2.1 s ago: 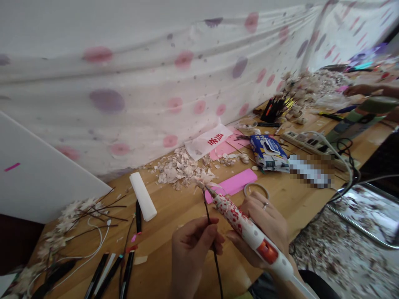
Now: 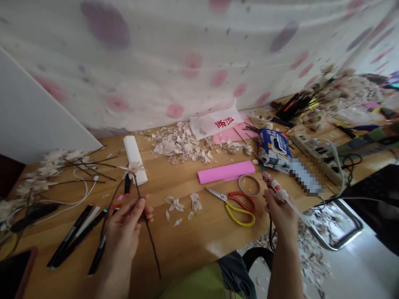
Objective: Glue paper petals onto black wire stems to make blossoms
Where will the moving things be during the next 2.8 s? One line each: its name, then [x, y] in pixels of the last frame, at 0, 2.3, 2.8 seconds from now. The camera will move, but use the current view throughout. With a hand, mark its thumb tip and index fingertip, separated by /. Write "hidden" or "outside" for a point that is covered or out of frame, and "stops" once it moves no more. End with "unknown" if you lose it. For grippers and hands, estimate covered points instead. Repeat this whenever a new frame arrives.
black wire stem with paper blossom: [144, 213] [128, 205] [125, 220]
left hand: [147, 200]/[144, 197] [131, 209]/[135, 208] [127, 211]/[132, 207]
right hand: [266, 186]/[268, 187] [273, 193]/[282, 194] [197, 199]/[198, 197]

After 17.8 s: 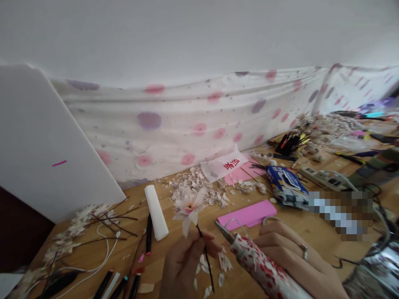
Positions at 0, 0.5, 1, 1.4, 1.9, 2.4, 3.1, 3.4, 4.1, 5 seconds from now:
black wire stem with paper blossom: [200, 235] [197, 223] [219, 235] [222, 236] [228, 247] [210, 223] [210, 240] [211, 241] [198, 244] [202, 246]
white glue gun with red pattern: [265, 270] [284, 253] [297, 241] [322, 241] [293, 232] [316, 243] [265, 257] [258, 249] [250, 262] [229, 246]
left hand: [204, 235]/[213, 238] [180, 230]/[189, 215] [201, 236]/[214, 227] [203, 237]/[219, 234] [209, 240]/[227, 232] [196, 228]/[206, 224] [218, 238]/[215, 234] [220, 242]/[217, 237] [201, 226]/[200, 224] [208, 235]/[203, 238]

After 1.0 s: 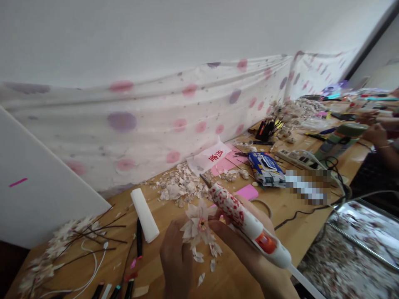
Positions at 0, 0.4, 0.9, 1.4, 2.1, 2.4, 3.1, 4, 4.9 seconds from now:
black wire stem with paper blossom: [199, 227] [201, 227] [207, 236] [193, 217] [188, 234] [189, 234] [177, 240] [181, 241] [183, 243]
white glue gun with red pattern: [247, 223] [259, 219] [245, 214] [263, 221] [219, 243] [211, 238] [202, 251] [184, 240] [192, 231]
left hand: [185, 231]/[197, 220] [187, 231]/[202, 225] [192, 233]/[208, 222] [180, 224]/[189, 218] [193, 231]/[195, 227] [195, 234]/[196, 229] [178, 223]/[181, 220] [185, 230]/[184, 233] [186, 234]/[182, 239]
right hand: [208, 219]/[216, 222] [219, 221]/[224, 224] [209, 212]/[219, 215] [238, 212]/[233, 213] [215, 255]/[222, 234] [207, 250]/[223, 236] [211, 257]/[212, 234] [190, 249]/[209, 238] [195, 237]/[214, 233]

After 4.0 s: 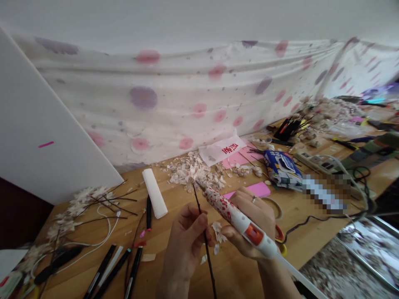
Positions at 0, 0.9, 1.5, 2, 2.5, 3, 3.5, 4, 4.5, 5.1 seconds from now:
black wire stem with paper blossom: [203, 223] [204, 224] [205, 225] [187, 229] [166, 247] [168, 242] [162, 214] [157, 214] [176, 221] [200, 219]
white glue gun with red pattern: [239, 221] [239, 215] [241, 215] [267, 209] [299, 209] [293, 212] stops
small pale paper petal: hidden hidden hidden hidden hidden hidden hidden [199, 239] [211, 209] [209, 178]
left hand: [210, 213]/[203, 215] [210, 217]/[201, 221] [210, 216]/[203, 219] [192, 212]/[183, 212] [170, 221]/[159, 228] [174, 218]/[163, 220] [166, 196]/[162, 197] [167, 199]/[160, 199] [185, 202]/[182, 205] [210, 219]/[202, 221]
right hand: [220, 231]/[232, 225] [224, 221]/[235, 221] [230, 223]/[237, 226] [247, 206]/[255, 217] [286, 211]/[289, 218] [289, 233]/[304, 239] [221, 233]/[219, 234] [201, 240]/[199, 246] [210, 207]/[213, 200] [218, 182]/[217, 187]

